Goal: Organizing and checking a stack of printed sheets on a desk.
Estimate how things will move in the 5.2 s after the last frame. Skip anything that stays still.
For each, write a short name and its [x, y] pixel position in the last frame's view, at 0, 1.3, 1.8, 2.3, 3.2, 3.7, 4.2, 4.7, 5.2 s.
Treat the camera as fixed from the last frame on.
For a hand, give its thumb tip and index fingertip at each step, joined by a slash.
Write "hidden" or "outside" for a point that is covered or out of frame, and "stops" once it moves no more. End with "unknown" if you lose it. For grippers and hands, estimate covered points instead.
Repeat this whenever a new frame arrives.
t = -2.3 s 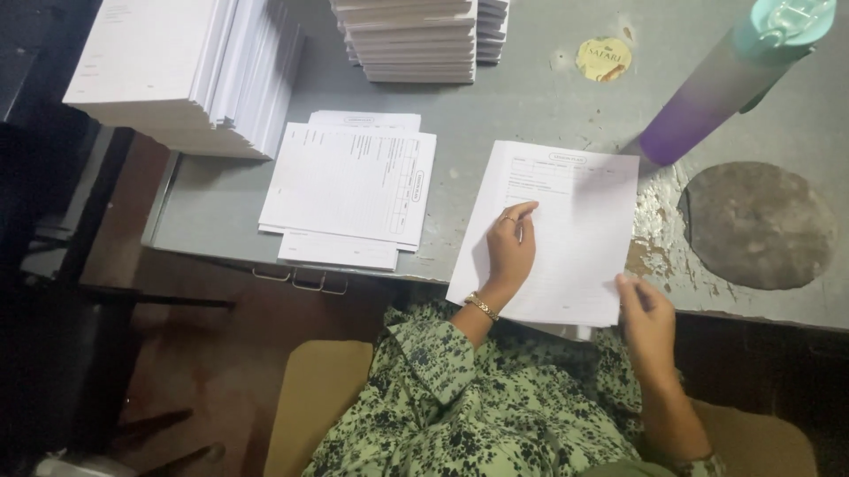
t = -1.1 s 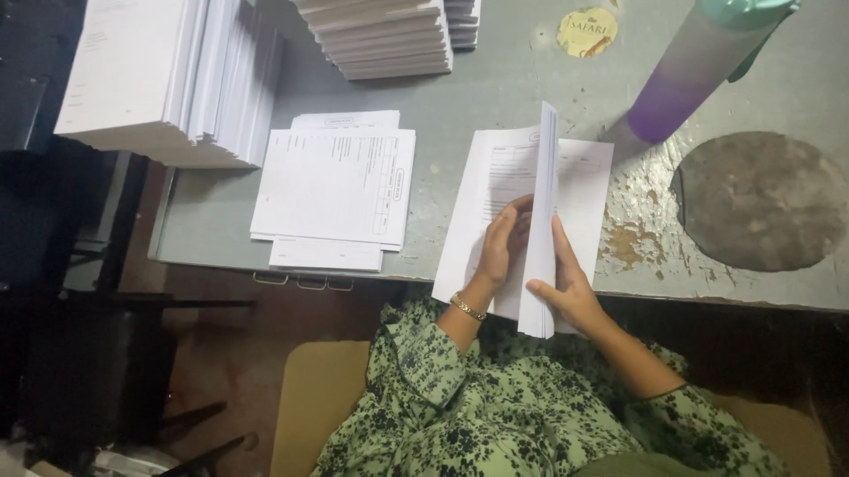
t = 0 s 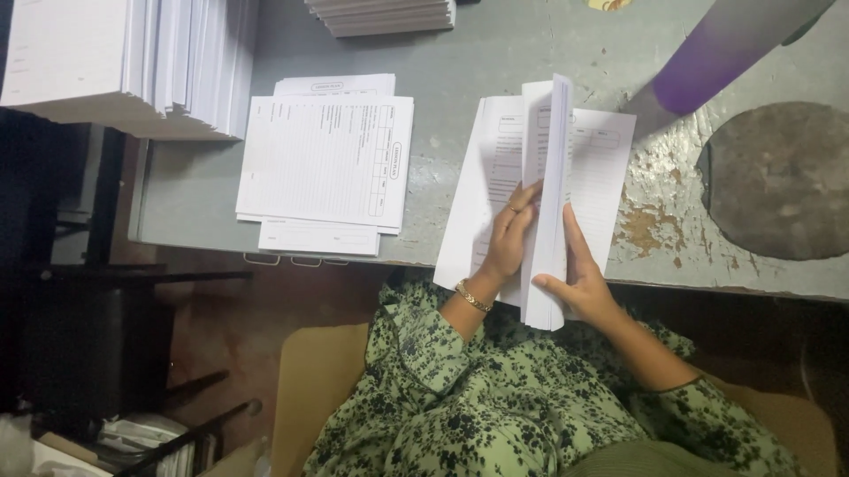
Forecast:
left hand: [530, 206]/[544, 179] [544, 210]/[551, 177] [533, 208]/[547, 176] [538, 209]/[544, 174] [540, 208]/[545, 172] [544, 210]/[545, 172] [535, 205]/[534, 162] [542, 209]/[545, 172] [536, 205]/[534, 162]

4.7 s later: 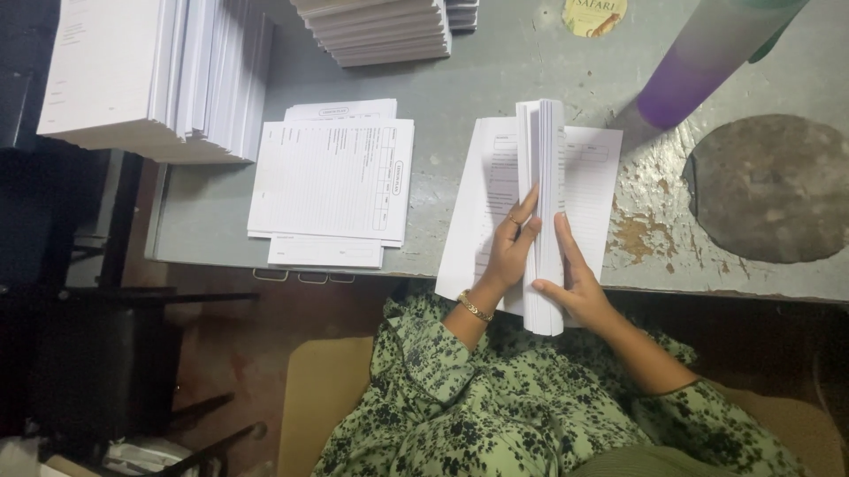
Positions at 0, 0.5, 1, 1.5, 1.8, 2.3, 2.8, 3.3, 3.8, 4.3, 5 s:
left hand: [537, 217]/[539, 182] [531, 213]/[528, 173] [541, 219]/[539, 183] [537, 214]/[525, 171] [532, 217]/[539, 187] [538, 216]/[539, 179] [540, 216]/[542, 180] [541, 215]/[538, 178] [533, 212]/[506, 168] [542, 214]/[534, 184] [528, 216]/[543, 187]

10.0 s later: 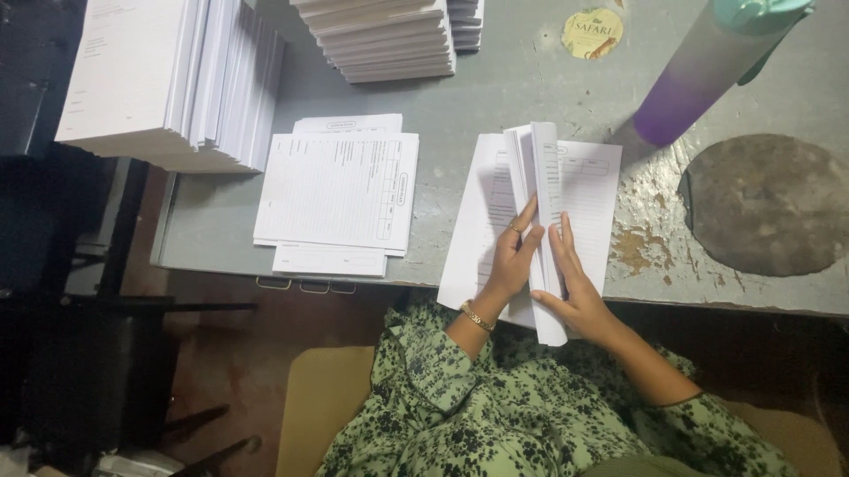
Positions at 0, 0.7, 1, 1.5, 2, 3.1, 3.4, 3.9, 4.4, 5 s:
bunch of white printed sheets: [544, 232] [544, 232] [544, 232] [544, 232] [563, 231] [524, 256] [548, 205] [578, 265] [571, 225] [500, 243]
left hand: [540, 225]/[539, 192] [538, 224]/[538, 192] [536, 222]/[535, 189] [539, 222]/[535, 189] [524, 223]/[499, 183] [454, 292]/[440, 262] [429, 280]/[433, 268] [445, 270]/[464, 255] [447, 262]/[449, 239] [390, 289]/[376, 307]
right hand: [527, 289]/[549, 222] [527, 289]/[547, 222] [527, 288]/[549, 221] [528, 288]/[550, 222] [543, 276]/[561, 215] [585, 279]/[589, 262] [653, 250]/[665, 222] [644, 271]/[639, 262] [617, 253]/[634, 234] [628, 257]/[616, 240]

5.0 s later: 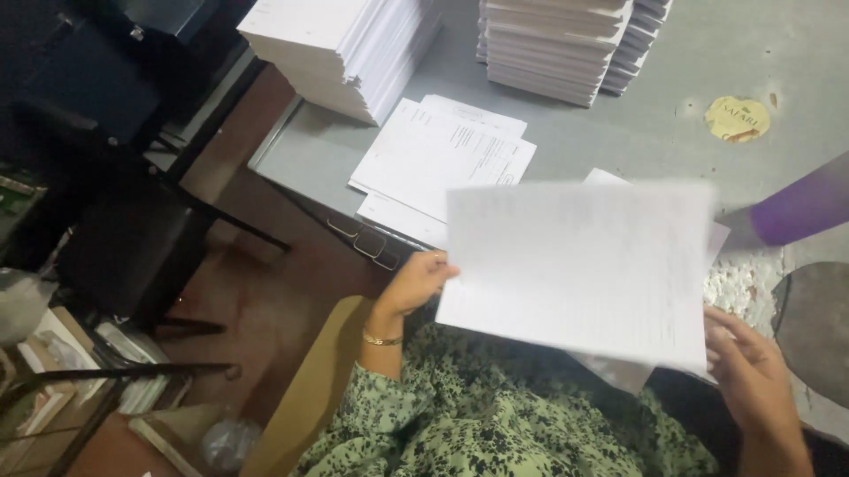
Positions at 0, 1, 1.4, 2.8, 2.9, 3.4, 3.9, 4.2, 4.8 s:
bunch of white printed sheets: [574, 272] [437, 170] [442, 171] [449, 168] stops
bunch of white printed sheets: [617, 372] [617, 372] [617, 372] [617, 372] [617, 275] [638, 273] [633, 272] stops
left hand: [458, 270]/[441, 280] [415, 226]/[419, 223] [417, 226]/[402, 222] [597, 245]/[608, 241] [599, 246]/[611, 243] [627, 259]/[638, 252] [631, 268]/[638, 248] [630, 266]/[639, 245] [622, 272]/[631, 245]
right hand: [705, 330]/[697, 311] [699, 336]/[691, 313] [705, 346]/[691, 314] [652, 333]/[649, 346] [661, 328]/[662, 326] [610, 312]/[643, 270] [592, 329]/[638, 273] stops

